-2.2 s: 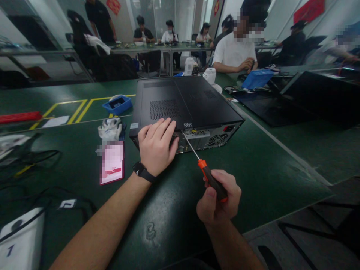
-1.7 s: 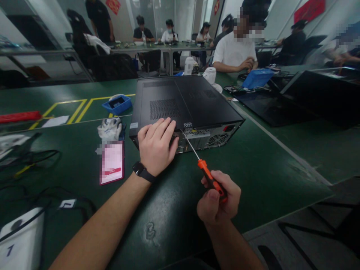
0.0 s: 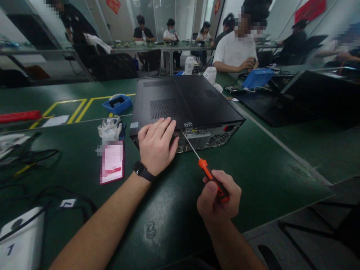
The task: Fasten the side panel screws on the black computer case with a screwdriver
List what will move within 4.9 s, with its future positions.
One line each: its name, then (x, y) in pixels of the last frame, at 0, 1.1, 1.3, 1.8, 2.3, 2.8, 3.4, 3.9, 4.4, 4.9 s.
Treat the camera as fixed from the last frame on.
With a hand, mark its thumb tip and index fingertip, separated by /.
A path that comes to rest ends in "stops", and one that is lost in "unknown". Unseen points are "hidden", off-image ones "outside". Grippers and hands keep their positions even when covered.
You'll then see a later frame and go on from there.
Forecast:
right hand: (205, 184)/(215, 174) (209, 190)/(214, 175) (207, 189)/(212, 174) (209, 188)/(215, 176) (206, 185)/(216, 173) (208, 189)/(212, 175) (203, 190)/(208, 177) (202, 192)/(207, 178) (206, 188)/(209, 177) (204, 191)/(210, 179)

